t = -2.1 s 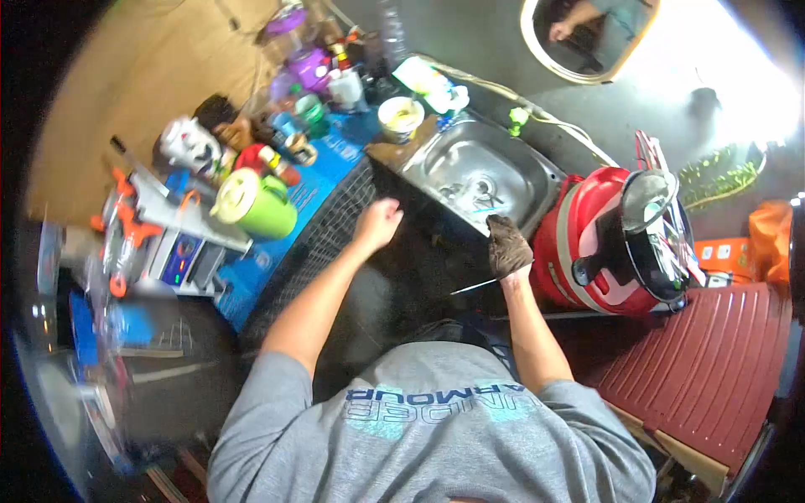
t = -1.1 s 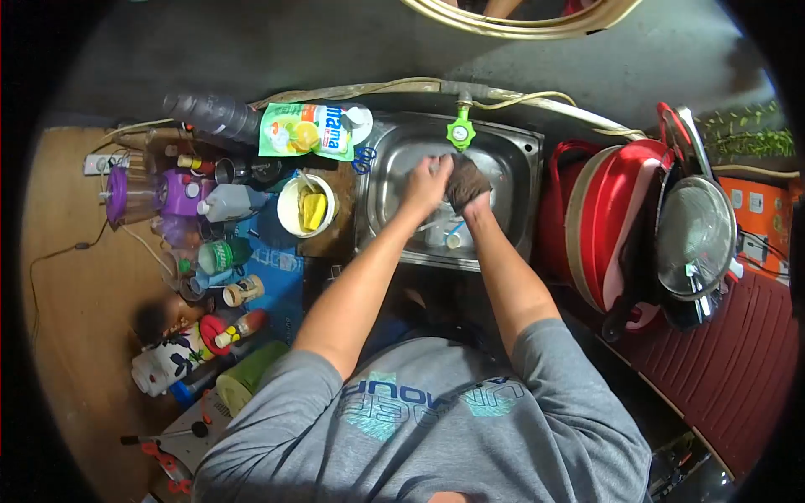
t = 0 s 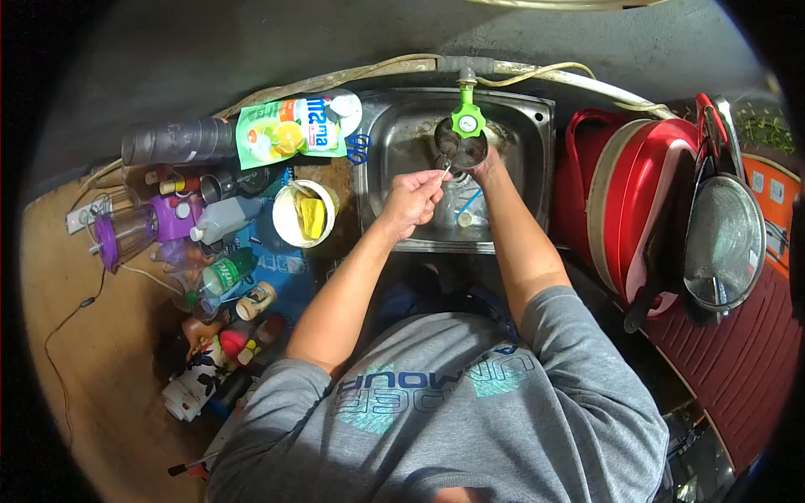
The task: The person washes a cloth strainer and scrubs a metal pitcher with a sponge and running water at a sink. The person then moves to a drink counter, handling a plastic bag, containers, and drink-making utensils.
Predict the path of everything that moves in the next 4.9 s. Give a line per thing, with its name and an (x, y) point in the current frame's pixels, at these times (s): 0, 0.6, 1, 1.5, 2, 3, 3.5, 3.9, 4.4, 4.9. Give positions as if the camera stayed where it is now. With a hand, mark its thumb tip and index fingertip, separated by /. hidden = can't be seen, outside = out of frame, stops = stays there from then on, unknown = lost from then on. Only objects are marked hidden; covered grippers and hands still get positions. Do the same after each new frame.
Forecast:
brown cloth strainer with wire handle: (459, 146) (467, 142) (458, 148) (454, 148) (458, 146) (466, 149) (480, 151) (491, 169) (495, 178) (489, 248)
left hand: (440, 174)/(450, 175) (441, 177)/(452, 180) (434, 174)/(434, 176) (427, 172)/(424, 173) (428, 173)/(426, 171) (440, 180)/(453, 179) (484, 128)/(458, 104) (468, 137)/(498, 109) (437, 198)/(446, 192) (425, 177)/(455, 182)
right hand: (467, 119)/(454, 116) (475, 129)/(456, 128) (457, 126)/(454, 132) (461, 125)/(449, 123) (468, 132)/(456, 130) (507, 143)/(493, 133) (485, 134)/(469, 127) (505, 143)/(495, 145) (513, 135)/(515, 152) (481, 247)/(509, 247)

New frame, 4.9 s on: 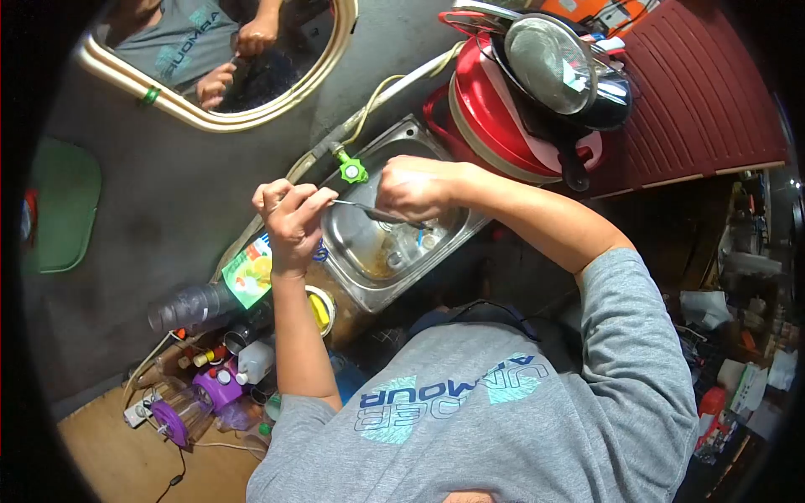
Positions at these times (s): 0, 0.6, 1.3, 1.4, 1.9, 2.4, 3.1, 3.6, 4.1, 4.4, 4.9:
brown cloth strainer with wire handle: (384, 210) (589, 233) (694, 256) (693, 252) (710, 235) (730, 215) (742, 186) (760, 204) (761, 211) (762, 220) (755, 204)
small round metal lid: hidden hidden (724, 256) (724, 256) (724, 256) (724, 256) (719, 244) (742, 218) stops
left hand: (322, 203)/(332, 191) (409, 248)/(404, 245) (694, 297)/(689, 295) (694, 285)/(689, 283) (723, 216)/(722, 214) (731, 211)/(728, 213) (743, 175)/(742, 177) (761, 187)/(761, 188) (763, 198)/(761, 199) (765, 203)/(763, 203) (761, 197)/(756, 195)
right hand: (377, 212)/(401, 203) (408, 217)/(415, 237) (707, 254)/(700, 260) (706, 255)/(699, 262) (716, 236)/(715, 245) (728, 238)/(724, 242) (739, 241)/(736, 239) (768, 218)/(766, 209) (770, 218)/(768, 211) (770, 227)/(769, 221) (765, 210)/(764, 205)

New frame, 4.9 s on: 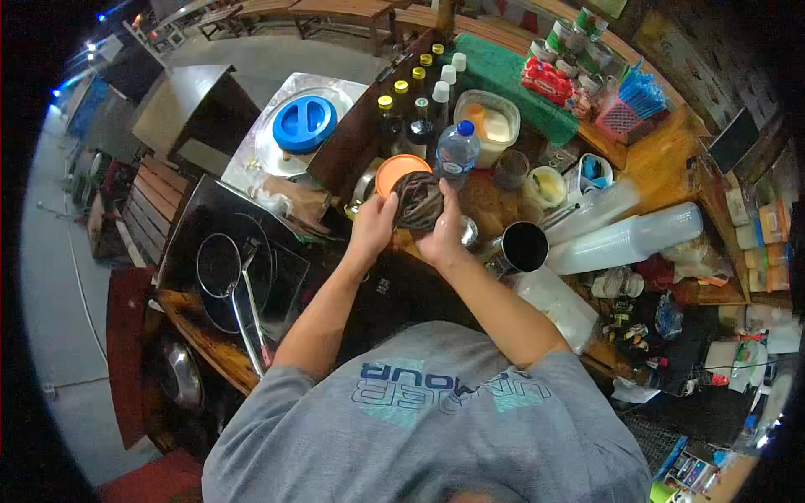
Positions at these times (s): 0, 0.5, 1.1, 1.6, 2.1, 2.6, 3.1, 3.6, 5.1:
brown cloth strainer with wire handle: (418, 201) (416, 188) (407, 183) (409, 178) (405, 173) (408, 176) (408, 176) hidden hidden
tall metal pitcher: (519, 250) (519, 250) (519, 250) (519, 250) (519, 250) (514, 245) (559, 374) (622, 444) outside
left hand: (393, 190)/(391, 207) (393, 181)/(390, 187) (380, 176)/(384, 173) (387, 166)/(383, 161) (383, 159)/(369, 150) (530, 284)/(522, 278) (578, 422)/(577, 419) (620, 473)/(623, 476) outside
right hand: (447, 177)/(420, 175) (451, 163)/(428, 166) (437, 163)/(422, 171) (427, 199)/(437, 195) (441, 282)/(439, 265) (529, 368)/(524, 358) (566, 461)/(565, 451) (602, 472)/(597, 469) outside

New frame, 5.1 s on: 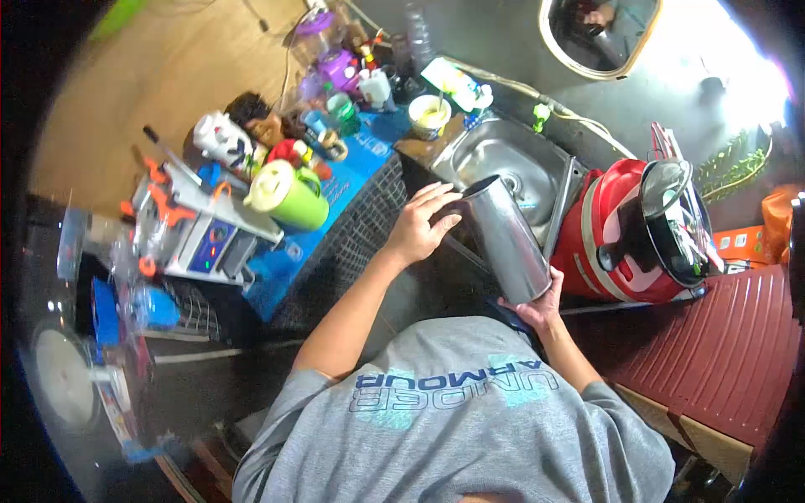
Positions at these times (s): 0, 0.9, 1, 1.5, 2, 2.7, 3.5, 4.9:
tall metal pitcher: (506, 239) (523, 173) (521, 171) (517, 179) (517, 172) (523, 180) (527, 184) (526, 152)
yellow and green sponge: (430, 118) hidden hidden hidden (434, 108) (478, 108) (493, 109) hidden
left hand: (456, 215)/(456, 195) (433, 114)/(432, 115) (430, 127)/(429, 128) (430, 115)/(430, 118) (428, 108)/(429, 108) (476, 104)/(481, 105) (493, 96)/(490, 100) (520, 139)/(524, 137)
right hand: (554, 262)/(520, 254) (552, 183)/(542, 197) (549, 181)/(538, 196) (541, 193)/(532, 202) (540, 187)/(528, 191) (550, 193)/(542, 204) (551, 201)/(539, 207) (541, 171)/(552, 173)

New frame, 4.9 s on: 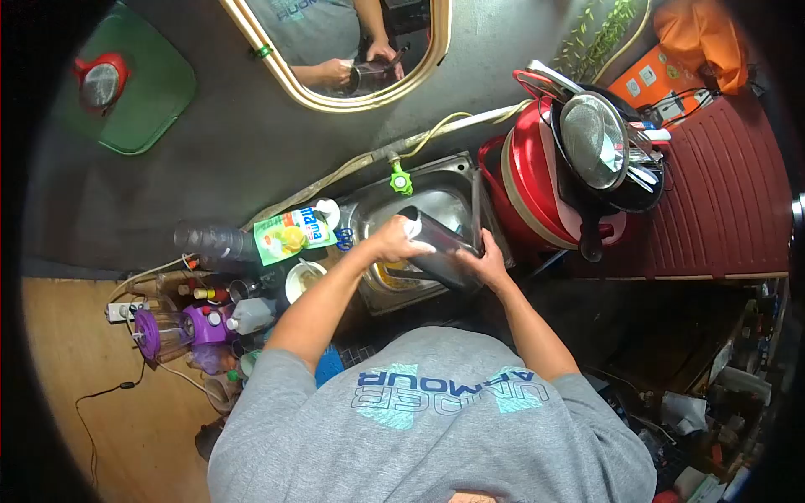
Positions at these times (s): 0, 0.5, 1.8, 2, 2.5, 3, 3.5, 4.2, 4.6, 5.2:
tall metal pitcher: (441, 249) (440, 234) (440, 243) (434, 253) (429, 236) (421, 237) (443, 230) (444, 250) (436, 242) (425, 252)
yellow and green sponge: hidden (401, 175) (400, 221) hidden hidden hidden hidden (430, 192) (443, 207) (363, 230)
left hand: (429, 251)/(425, 239) (416, 182)/(391, 181) (403, 225)/(397, 216) (429, 258)/(436, 252) (463, 245)/(469, 243) (458, 238)/(465, 239) (448, 212)/(455, 220) (443, 192)/(433, 187) (453, 204)/(444, 199) (364, 214)/(367, 226)
right hand: (467, 243)/(472, 227) (467, 230)/(469, 231) (464, 235)/(465, 236) (455, 228)/(462, 229) (457, 205)/(459, 206) (453, 196)/(465, 206) (482, 198)/(484, 209) (464, 218)/(459, 227) (463, 212)/(463, 223) (455, 233)/(444, 234)

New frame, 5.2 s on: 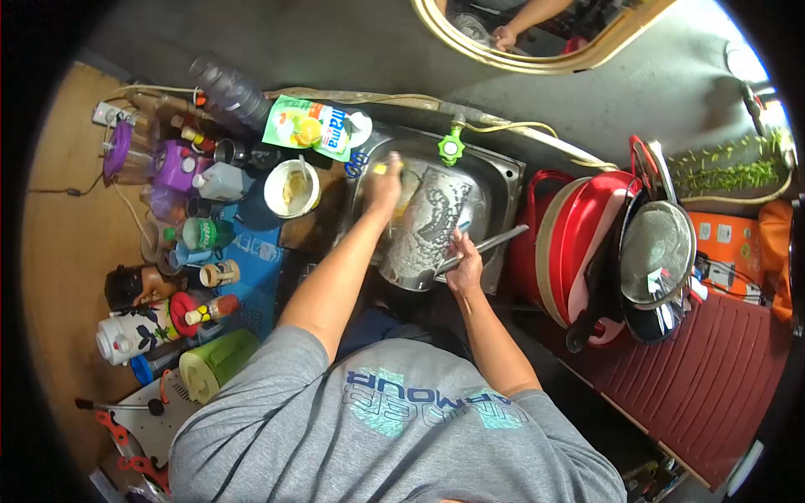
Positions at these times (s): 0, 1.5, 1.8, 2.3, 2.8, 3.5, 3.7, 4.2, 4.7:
tall metal pitcher: (425, 229) (437, 216) (446, 227) (459, 236) (482, 228) (484, 245) (460, 232) (430, 222) (444, 215)
yellow and green sponge: (381, 169) (442, 257) (450, 220) (453, 201) (421, 187) (380, 171) (316, 174) (292, 169) (288, 186)
left hand: (393, 153)/(387, 167) (445, 239)/(444, 233) (457, 217)/(455, 205) (449, 227)/(462, 212) (413, 228)/(418, 222) (366, 141)/(367, 144) (306, 156)/(309, 160) (299, 162)/(288, 160) (459, 163)/(447, 146)
right hand: (466, 232)/(454, 225) (437, 215)/(424, 211) (442, 217)/(432, 217) (427, 255)/(434, 229) (475, 236)/(458, 244) (455, 245)/(446, 263) (469, 227)/(446, 227) (456, 226)/(458, 226) (454, 208)/(455, 207)

